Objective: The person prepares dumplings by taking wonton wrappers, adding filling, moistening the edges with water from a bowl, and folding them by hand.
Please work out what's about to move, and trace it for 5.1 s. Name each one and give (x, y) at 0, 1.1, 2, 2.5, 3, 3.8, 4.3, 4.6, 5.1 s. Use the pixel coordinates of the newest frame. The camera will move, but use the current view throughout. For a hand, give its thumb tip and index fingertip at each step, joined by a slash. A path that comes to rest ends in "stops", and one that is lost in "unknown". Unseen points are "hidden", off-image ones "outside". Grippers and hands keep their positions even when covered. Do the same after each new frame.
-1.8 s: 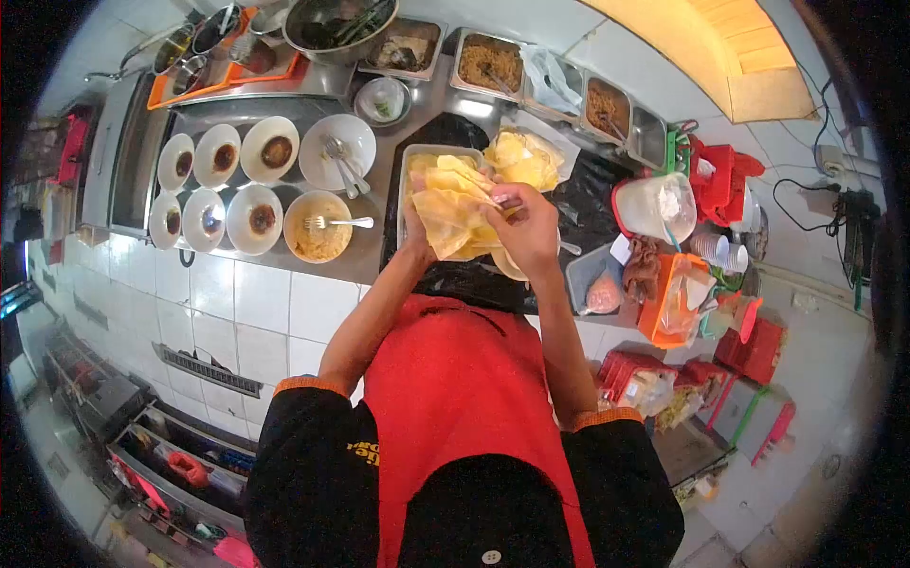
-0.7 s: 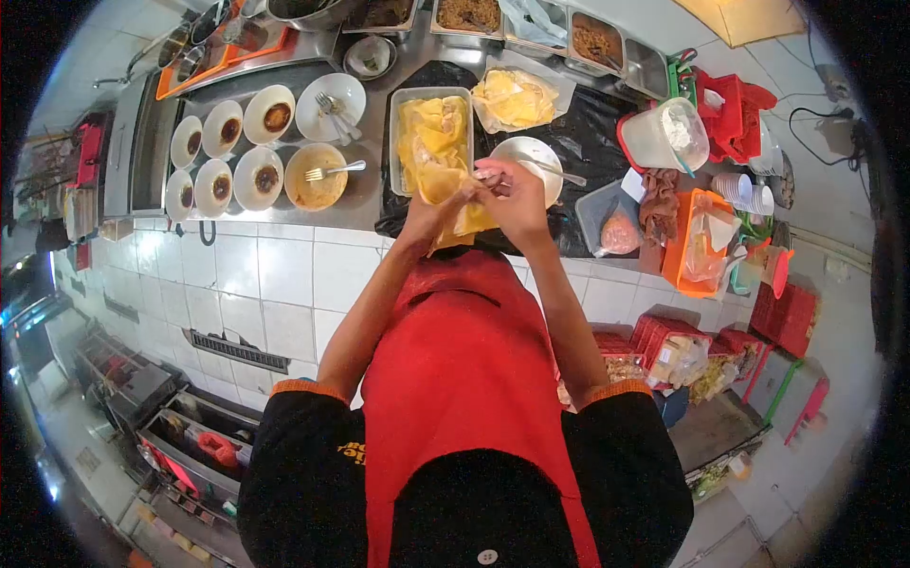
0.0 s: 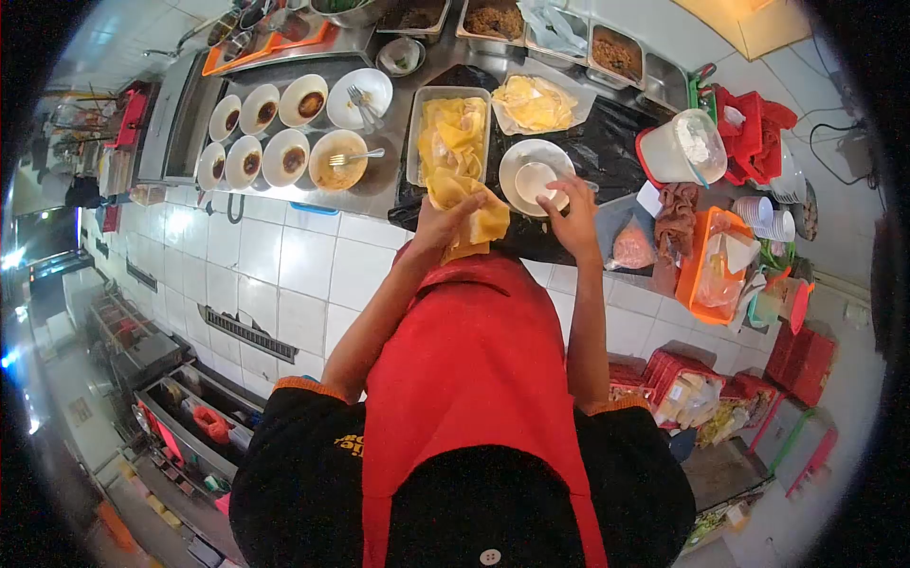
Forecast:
stack of yellow wonton wrappers: (466, 213) (476, 193) (438, 208) (377, 213) (366, 199) (390, 191) (388, 186) (397, 183) (423, 188)
yellow wonton: (466, 199) (478, 176) (452, 184) (432, 134) (435, 146) (429, 133) hidden hidden hidden
left hand: (480, 193)/(478, 187) (492, 180)/(487, 167) (433, 173)/(443, 168) (364, 192)/(375, 188) (351, 181)/(359, 179) (392, 174)/(387, 167) (386, 163)/(386, 162) (392, 158)/(394, 152) (433, 178)/(428, 159)
right hand: (543, 199)/(552, 185) (508, 195)/(503, 163) (470, 166)/(466, 151) (449, 120)/(446, 112) (446, 127)/(442, 110) (420, 183)/(407, 172) (431, 163)/(416, 162) (435, 173)/(427, 154) (447, 166)/(444, 145)

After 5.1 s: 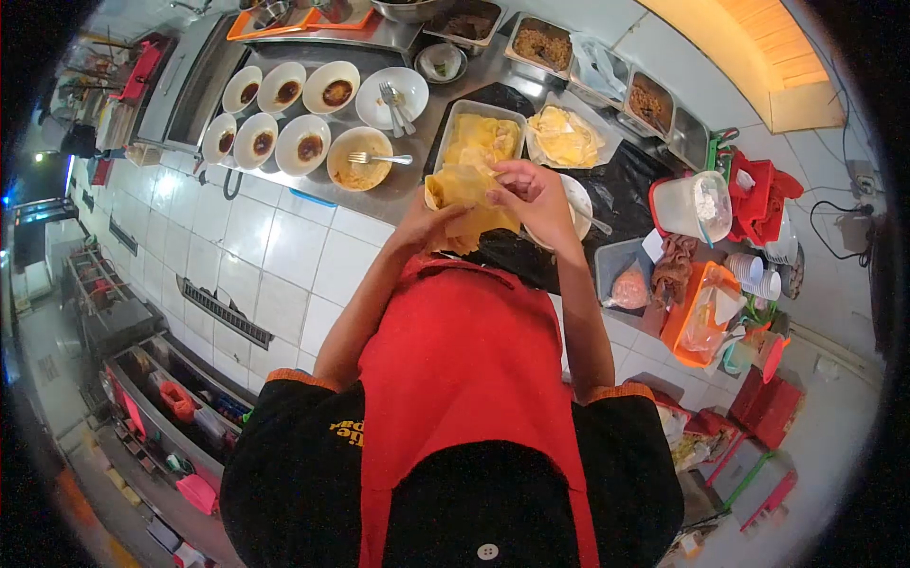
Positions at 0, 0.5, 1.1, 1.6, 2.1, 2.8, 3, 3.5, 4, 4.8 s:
stack of yellow wonton wrappers: (458, 210) (468, 207) (470, 205) (476, 229) (440, 227) (410, 222) (427, 206) (463, 200) (480, 224) (486, 225)
yellow wonton: (472, 186) (476, 186) (477, 190) (492, 210) (489, 184) (471, 164) (461, 150) hidden hidden hidden
left hand: (472, 203)/(466, 181) (488, 193)/(480, 175) (491, 194)/(481, 175) (487, 184)/(481, 172) (451, 199)/(450, 192) (385, 193)/(407, 177) (417, 184)/(437, 168) (451, 172)/(472, 159) (485, 198)/(493, 189) (506, 213)/(501, 195)
right hand: (491, 196)/(490, 173) (501, 206)/(509, 179) (505, 209)/(507, 181) (509, 187)/(515, 173) (510, 176)/(509, 164) (488, 157)/(494, 143) (466, 180)/(472, 165) (483, 206)/(493, 191) (501, 214)/(512, 188) (509, 230)/(515, 200)

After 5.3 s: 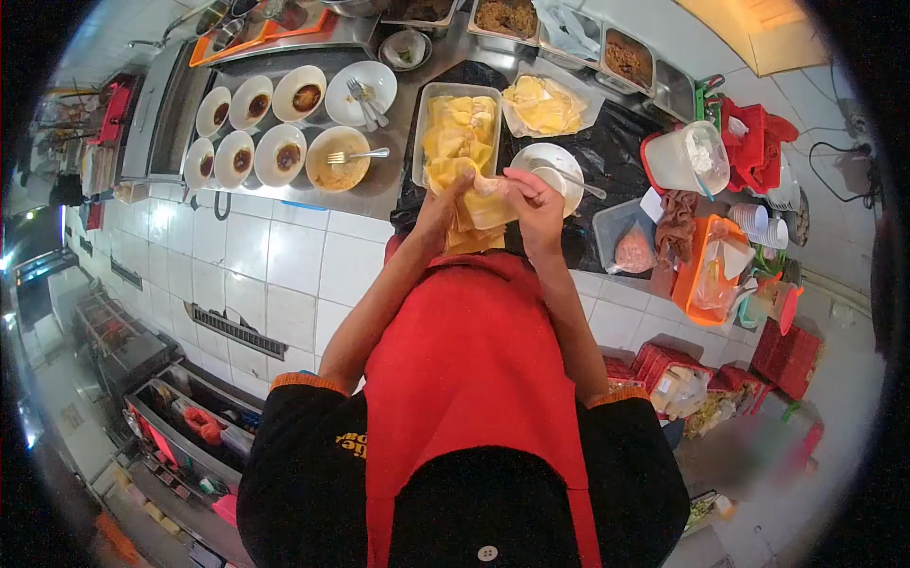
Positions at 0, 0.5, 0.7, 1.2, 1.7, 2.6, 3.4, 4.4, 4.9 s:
stack of yellow wonton wrappers: (458, 210) (460, 209) (427, 219) (390, 234) (404, 220) (453, 191) (454, 208) (390, 185) (418, 170)
yellow wonton: (485, 200) (472, 191) (466, 162) (450, 159) (443, 154) hidden hidden hidden hidden
yellow wonton: hidden hidden hidden hidden hidden (459, 176) (468, 195) (447, 126) (429, 102)
left hand: (469, 172)/(470, 166) (466, 181)/(468, 169) (422, 185)/(429, 186) (360, 199)/(375, 198) (377, 192)/(399, 177) (469, 177)/(463, 163) (454, 171)/(455, 159) (351, 156)/(375, 142) (398, 141)/(422, 129)
right hand: (501, 186)/(502, 175) (483, 180)/(481, 162) (493, 149)/(492, 141) (461, 151)/(462, 142) (449, 171)/(448, 158) (483, 185)/(481, 156) (478, 170)/(485, 150) (451, 99)/(451, 92) (448, 137)/(448, 119)

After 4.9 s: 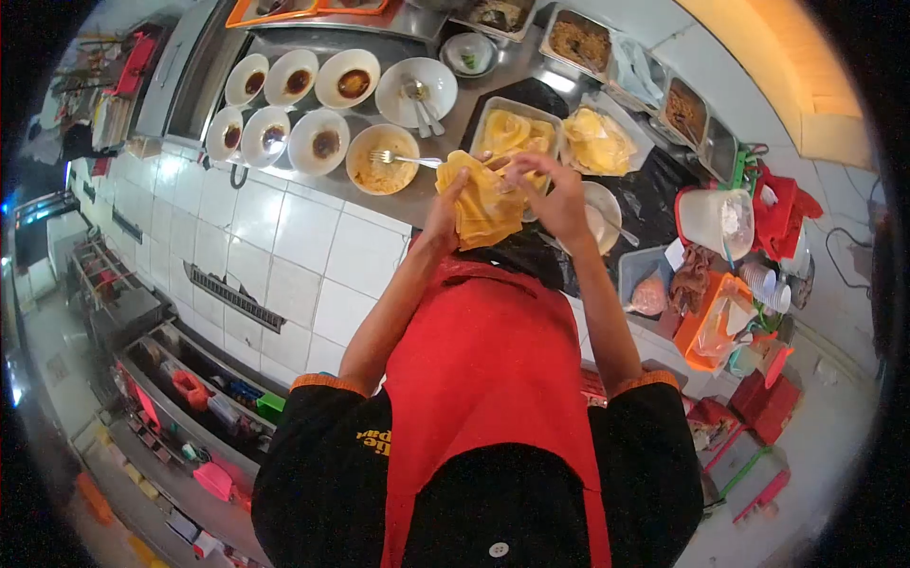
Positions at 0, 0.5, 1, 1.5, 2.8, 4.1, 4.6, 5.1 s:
stack of yellow wonton wrappers: (481, 202) (523, 230) (527, 238) (534, 243) (437, 220) (488, 224) (490, 227) (495, 222)
yellow wonton: hidden (532, 213) (534, 226) (544, 228) (499, 153) (511, 159) hidden hidden
left hand: (465, 167)/(489, 156) (540, 214)/(530, 191) (545, 232)/(535, 211) (554, 237)/(549, 217) (404, 180)/(421, 175) (502, 201)/(499, 193) (499, 201)/(500, 188) (513, 211)/(506, 194)
right hand: (518, 176)/(522, 158) (553, 227)/(568, 209) (575, 254)/(592, 232) (568, 251)/(578, 221) (506, 139)/(510, 131) (518, 214)/(527, 193) (516, 221)/(522, 198) (523, 223)/(524, 192)

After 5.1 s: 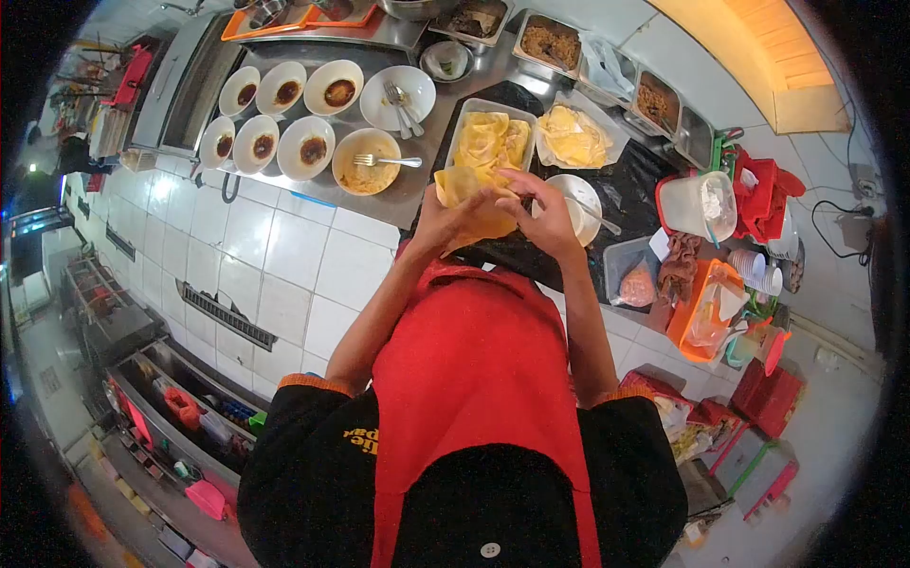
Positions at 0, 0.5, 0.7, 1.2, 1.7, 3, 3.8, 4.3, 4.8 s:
stack of yellow wonton wrappers: (472, 206) (478, 217) (467, 216) (423, 213) (438, 194) (468, 202) (451, 217) (406, 216) (420, 210)
yellow wonton: (475, 192) (493, 200) (489, 207) (482, 156) hidden hidden hidden hidden hidden
yellow wonton: hidden hidden hidden hidden hidden (486, 190) (470, 196) (468, 177) (466, 173)
left hand: (488, 193)/(482, 180) (480, 179)/(484, 173) (480, 191)/(484, 182) (387, 175)/(410, 167) (418, 160)/(442, 147) (469, 170)/(463, 165) (456, 183)/(464, 182) (371, 177)/(388, 172) (390, 173)/(410, 161)
right hand: (499, 205)/(498, 175) (502, 182)/(506, 160) (499, 189)/(498, 167) (493, 149)/(494, 139) (472, 161)/(477, 144) (500, 191)/(505, 171) (482, 185)/(481, 174) (468, 163)/(471, 155) (473, 174)/(473, 161)

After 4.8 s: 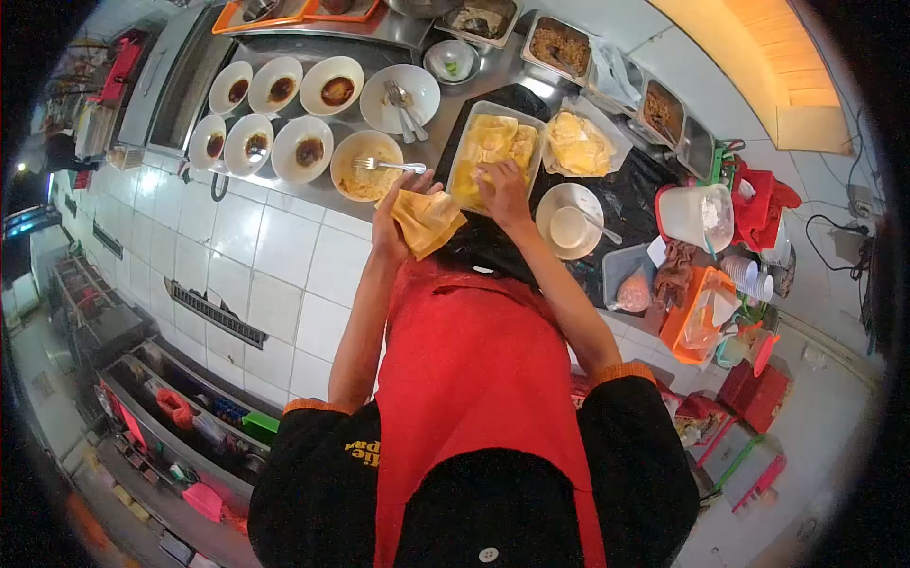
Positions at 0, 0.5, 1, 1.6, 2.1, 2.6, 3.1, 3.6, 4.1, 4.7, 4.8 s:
stack of yellow wonton wrappers: (427, 222) (458, 220) (485, 227) (490, 227) (489, 230) (503, 234) (499, 235) (504, 247) (419, 224) (410, 228) (411, 229)
yellow wonton: hidden (468, 207) (486, 208) (491, 209) (490, 216) (511, 217) (512, 219) (523, 229) (525, 191) (476, 181) (473, 182)
left hand: (396, 183)/(416, 170) (447, 182)/(473, 168) (499, 205)/(501, 204) (512, 211)/(505, 198) (501, 211)/(498, 205) (526, 220)/(520, 204) (514, 210)/(508, 195) (515, 200)/(516, 191) (388, 171)/(408, 170) (379, 179)/(390, 180) (381, 179)/(392, 181)
right hand: (479, 182)/(480, 169) (482, 212)/(485, 194) (507, 224)/(518, 198) (516, 235)/(516, 207) (562, 248)/(576, 225) (526, 244)/(532, 211) (534, 231)/(540, 213) (542, 206)/(549, 186) (537, 175)/(540, 159) (480, 176)/(484, 171) (475, 179)/(479, 175)

